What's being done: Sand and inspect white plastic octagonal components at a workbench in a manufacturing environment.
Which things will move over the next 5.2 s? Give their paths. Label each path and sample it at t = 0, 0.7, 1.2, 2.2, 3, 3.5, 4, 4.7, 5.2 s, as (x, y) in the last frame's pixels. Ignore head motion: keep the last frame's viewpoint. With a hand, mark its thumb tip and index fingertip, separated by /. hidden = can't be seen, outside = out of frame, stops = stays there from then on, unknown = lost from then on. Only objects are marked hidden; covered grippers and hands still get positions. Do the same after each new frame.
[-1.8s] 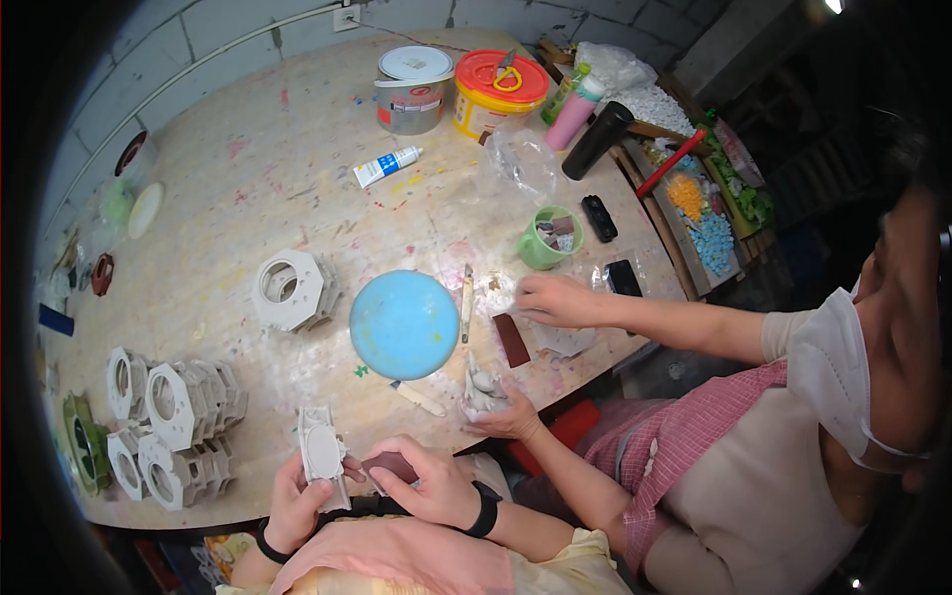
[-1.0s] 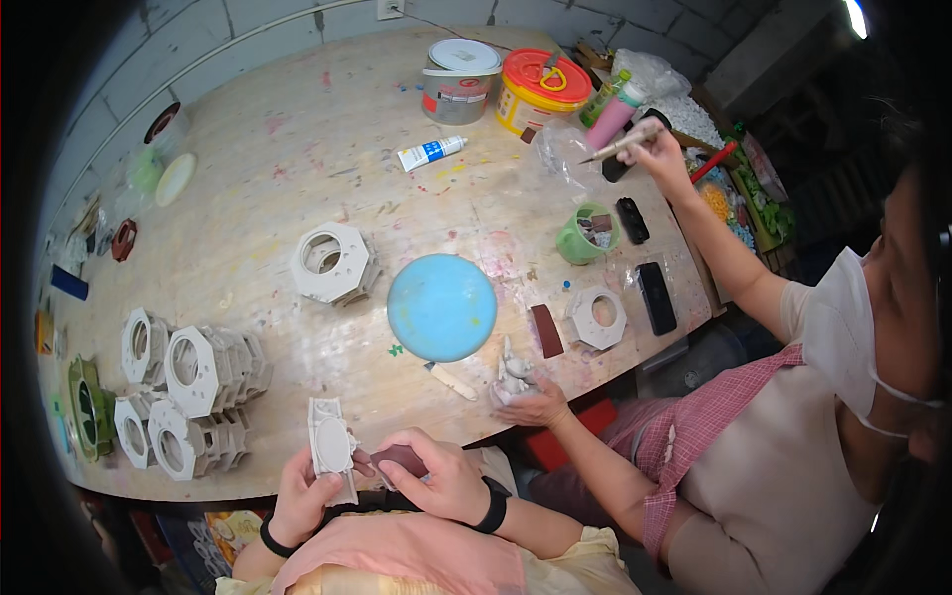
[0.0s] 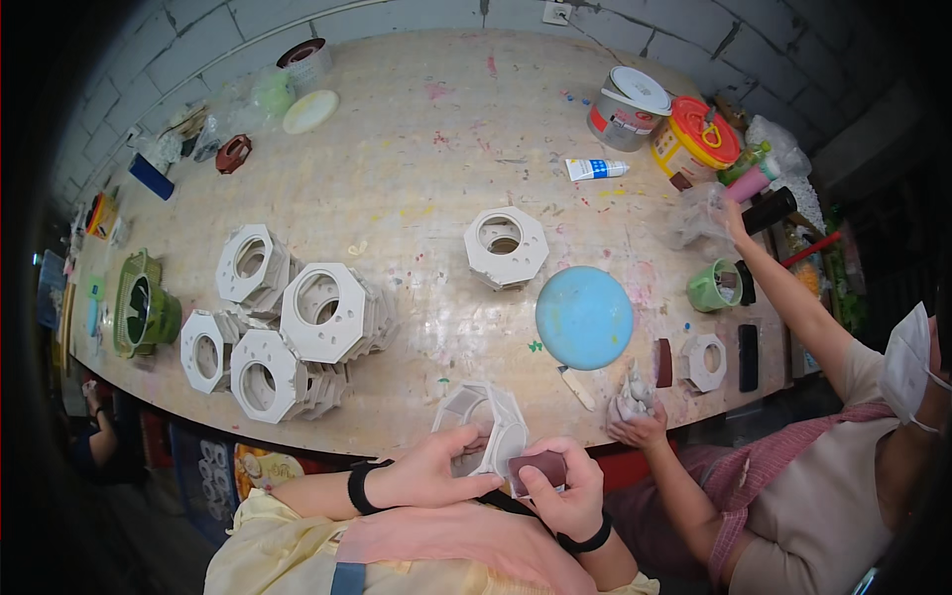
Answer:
white octagonal plastic frame: (480, 428) (473, 443) (448, 441) (451, 433) (457, 443) (447, 437) (448, 437) (439, 436) (442, 429)
dark red sandpaper piece: (537, 472) (524, 494) (498, 477) (513, 474) (495, 491) (518, 485) (522, 487) (508, 487) (516, 481)
left hand: (497, 483)/(505, 434) (490, 503)/(498, 451) (466, 502)/(477, 451) (459, 488)/(471, 443) (466, 511)/(476, 459) (461, 493)/(470, 450) (464, 493)/(474, 428) (468, 506)/(470, 429) (457, 488)/(464, 420)
right hand: (522, 468)/(531, 450) (511, 486)/(518, 471) (486, 480)/(492, 464) (498, 474)/(515, 450) (479, 483)/(488, 468) (505, 477)/(515, 466) (509, 481)/(520, 467) (494, 484)/(502, 470) (505, 475)/(515, 459)

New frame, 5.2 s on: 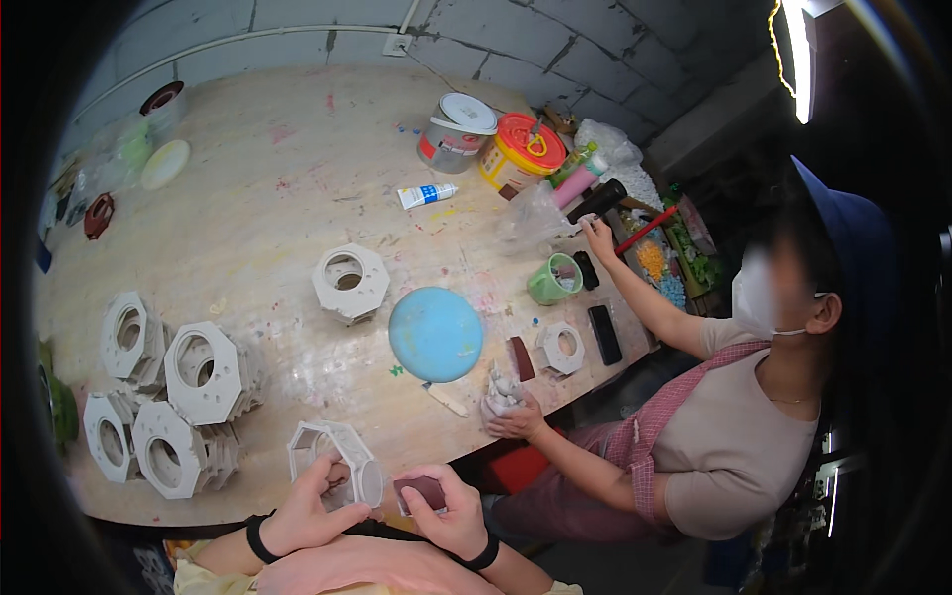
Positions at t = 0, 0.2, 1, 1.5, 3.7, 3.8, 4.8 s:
dark red sandpaper piece: (419, 492) (433, 470) (465, 410) (436, 447) (416, 488) (416, 490) (429, 494)
right hand: (407, 490)/(410, 472) (427, 466)/(432, 441) (459, 405)/(475, 375) (425, 445)/(431, 425) (402, 495)/(413, 467) (401, 497)/(412, 468) (413, 495)/(422, 480)

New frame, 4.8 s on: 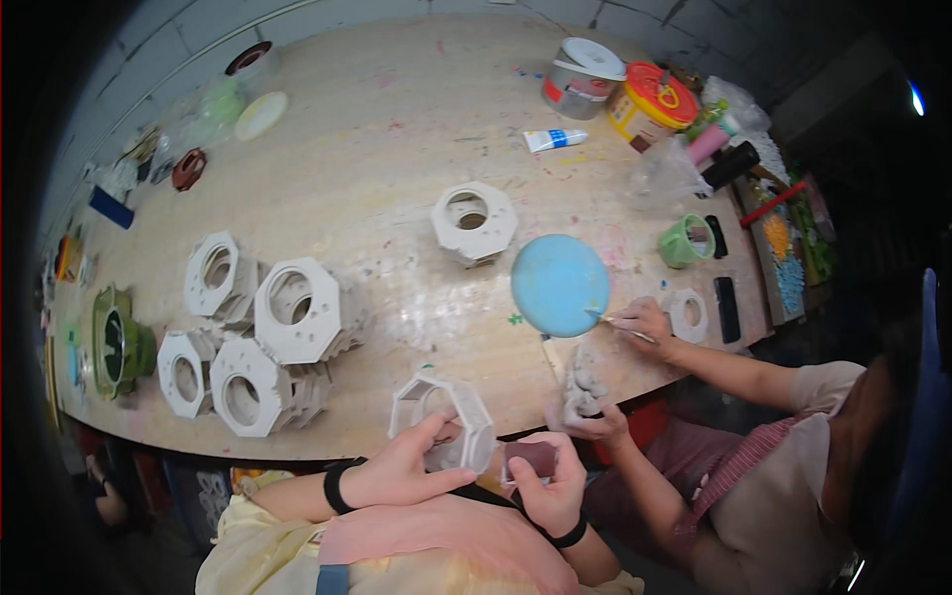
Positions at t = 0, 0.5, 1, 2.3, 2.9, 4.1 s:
white octagonal plastic frame: (443, 421) (441, 425) (440, 424) (464, 449) (470, 449) (468, 436)
dark red sandpaper piece: (528, 460) (506, 465) (520, 468) (524, 486) (549, 455) (540, 441)
left hand: (468, 476)/(465, 408) (472, 488)/(466, 412) (473, 488)/(465, 412) (468, 495)/(488, 458) (463, 494)/(488, 450) (471, 498)/(484, 449)
right hand: (511, 458)/(524, 443) (485, 470)/(496, 454) (500, 467)/(509, 453) (506, 480)/(513, 468) (528, 454)/(539, 441) (533, 438)/(558, 407)

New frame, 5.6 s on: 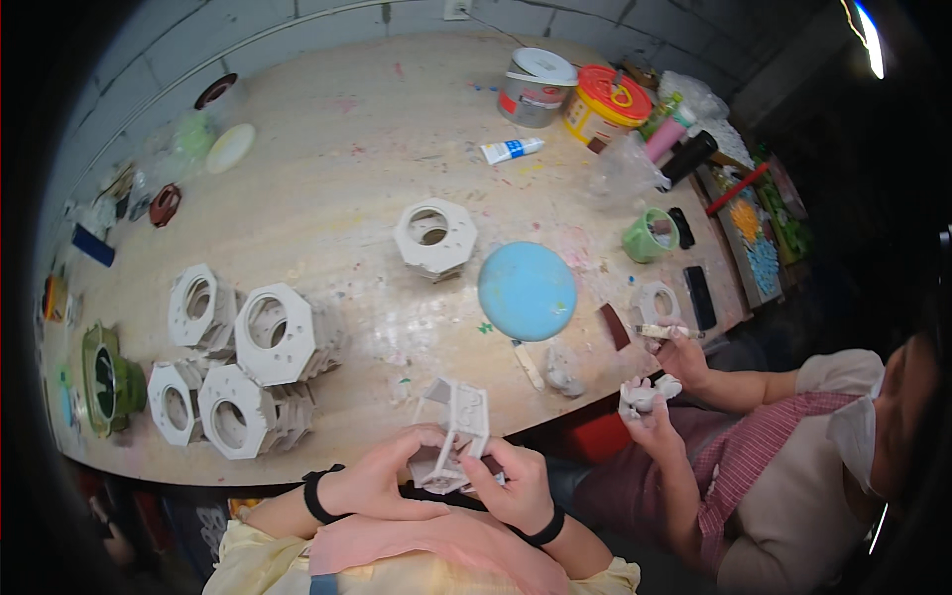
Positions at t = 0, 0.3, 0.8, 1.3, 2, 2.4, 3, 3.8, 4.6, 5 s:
white octagonal plastic frame: (451, 434) (452, 432) (451, 426) (438, 414) (443, 427) (436, 428) (437, 433) (440, 441) (468, 434) (465, 434)
dark red sandpaper piece: (488, 466) (480, 463) (480, 480) (481, 476) (474, 454) (506, 445) (483, 442) (487, 457) (499, 468) (488, 480)
left hand: (446, 507)/(453, 452) (447, 503)/(455, 455) (447, 470)/(452, 432) (435, 449)/(449, 427) (449, 482)/(451, 455) (447, 485)/(450, 453) (451, 487)/(453, 458) (449, 499)/(453, 473) (442, 492)/(454, 479) (439, 490)/(443, 459)
right hand: (463, 459)/(467, 454) (462, 464)/(473, 464) (451, 476)/(462, 468) (457, 473)/(466, 464) (463, 459)/(465, 440) (494, 446)/(511, 414) (476, 446)/(481, 420) (486, 442)/(494, 407) (467, 476)/(469, 458) (453, 489)/(461, 463)

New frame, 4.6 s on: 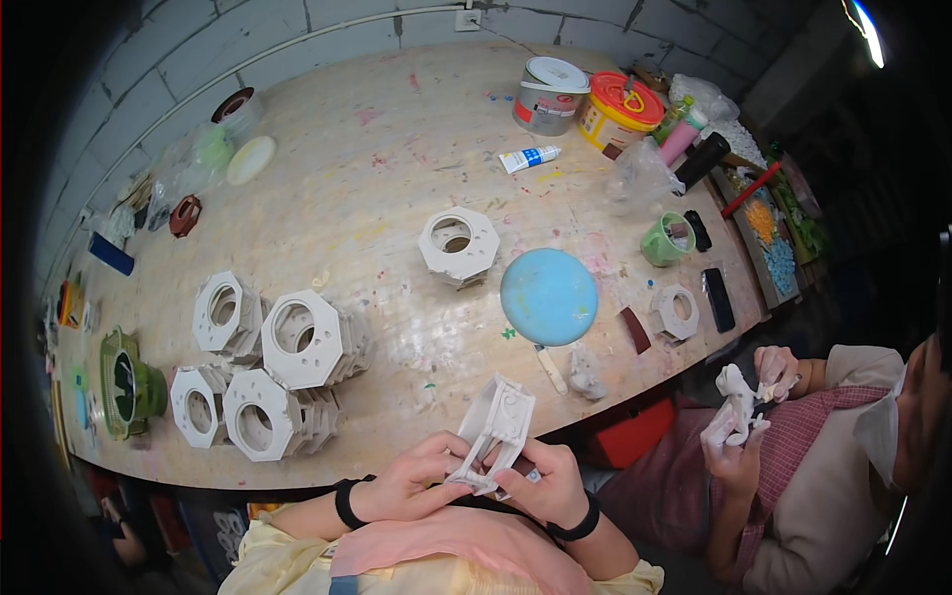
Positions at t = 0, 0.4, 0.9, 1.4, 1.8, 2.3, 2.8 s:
white octagonal plastic frame: (494, 434) (491, 434) (480, 430) (478, 429) (469, 440) (468, 427) (484, 428)
dark red sandpaper piece: (524, 467) (513, 480) (501, 483) (540, 454) (532, 435) (522, 465) (516, 470)
left hand: (467, 492)/(480, 479) (464, 490)/(469, 458) (483, 481)/(483, 455) (481, 475)/(484, 453) (484, 492)/(488, 460) (467, 476)/(471, 456) (470, 490)/(474, 473)
right hand: (493, 475)/(494, 458) (478, 488)/(486, 463) (468, 489)/(479, 467) (530, 454)/(544, 424) (516, 435)/(530, 408) (519, 448)/(515, 443) (499, 467)/(492, 444)

